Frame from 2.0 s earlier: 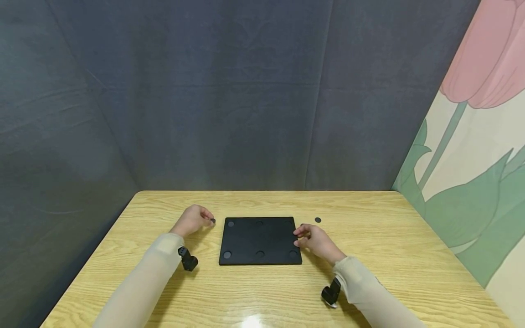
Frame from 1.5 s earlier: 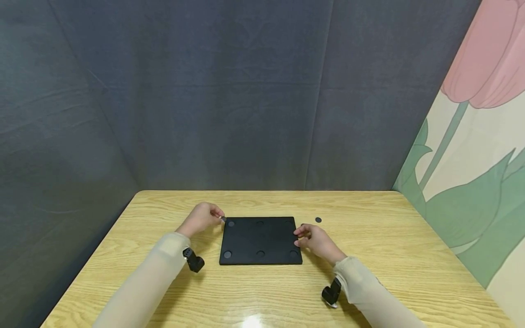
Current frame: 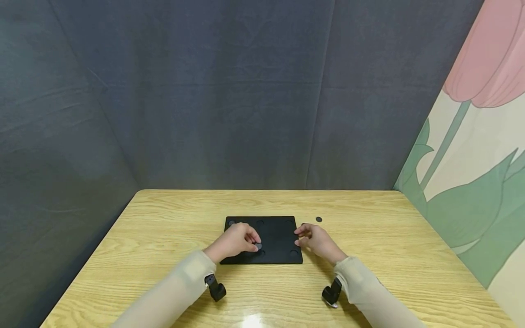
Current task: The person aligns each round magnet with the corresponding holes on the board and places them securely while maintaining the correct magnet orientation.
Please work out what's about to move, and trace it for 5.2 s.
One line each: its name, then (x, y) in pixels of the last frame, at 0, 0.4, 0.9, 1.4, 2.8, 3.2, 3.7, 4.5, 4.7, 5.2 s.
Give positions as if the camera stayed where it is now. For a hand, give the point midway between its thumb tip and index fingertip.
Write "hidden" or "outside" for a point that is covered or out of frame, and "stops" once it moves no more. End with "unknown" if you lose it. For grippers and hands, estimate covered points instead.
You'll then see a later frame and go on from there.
left hand: (264, 247) (267, 253) (267, 254) (267, 255) (267, 254) (267, 255) (267, 254) (243, 220) (236, 217) (230, 227)

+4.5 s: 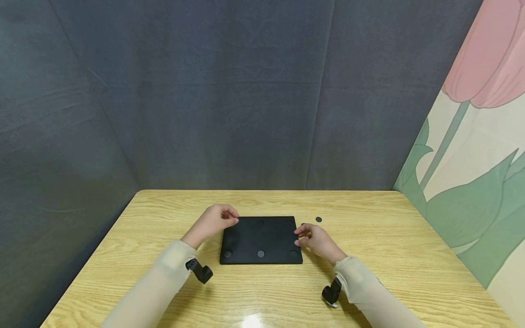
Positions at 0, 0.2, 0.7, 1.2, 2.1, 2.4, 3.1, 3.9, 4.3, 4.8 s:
left hand: (244, 220) (237, 217) (230, 227) (231, 233) stops
right hand: (302, 239) (302, 239) (302, 239) (302, 239) (301, 238) (302, 238) (301, 238) (321, 210) (325, 213) (327, 223)

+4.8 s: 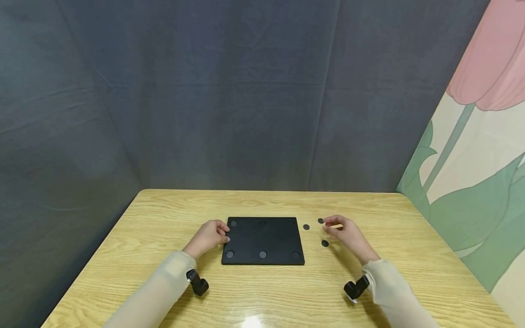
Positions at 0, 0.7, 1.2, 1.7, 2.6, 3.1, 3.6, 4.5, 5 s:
round dark gray magnet: (325, 243) (325, 243) (325, 243) (324, 242) (325, 243) (325, 243) (324, 243) (325, 243) (318, 234)
right hand: (330, 224) (330, 235) (330, 239) (331, 242) (331, 244) (331, 245) (331, 245) (330, 244) (325, 236)

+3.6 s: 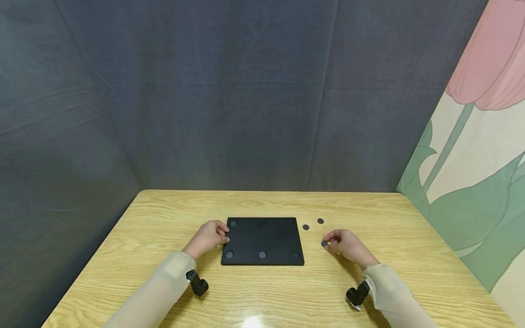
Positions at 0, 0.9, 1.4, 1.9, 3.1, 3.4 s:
round dark gray magnet: (324, 243) (324, 243) (318, 234) (306, 224) (280, 214) (274, 213)
right hand: (331, 245) (330, 245) (324, 236) (313, 225) (286, 216) (281, 214)

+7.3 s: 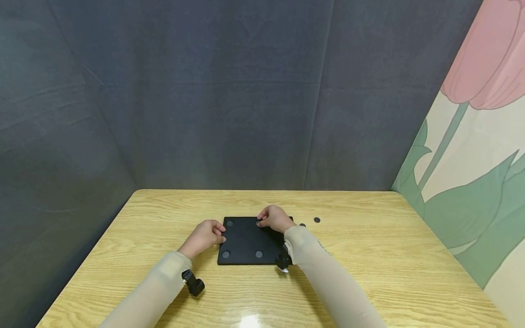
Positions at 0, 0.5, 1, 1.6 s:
right hand: (264, 223) (263, 223) (264, 222) (279, 216)

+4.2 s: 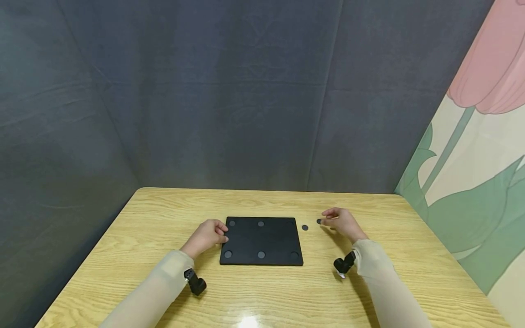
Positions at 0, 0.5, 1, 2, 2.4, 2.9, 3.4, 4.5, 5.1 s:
round dark gray magnet: (319, 221) (319, 221) (319, 221) (319, 221) (319, 221) (318, 221) (313, 216) (295, 228) (293, 244)
right hand: (328, 219) (326, 220) (326, 222) (326, 223) (326, 223) (325, 223) (319, 218) (302, 230) (299, 245)

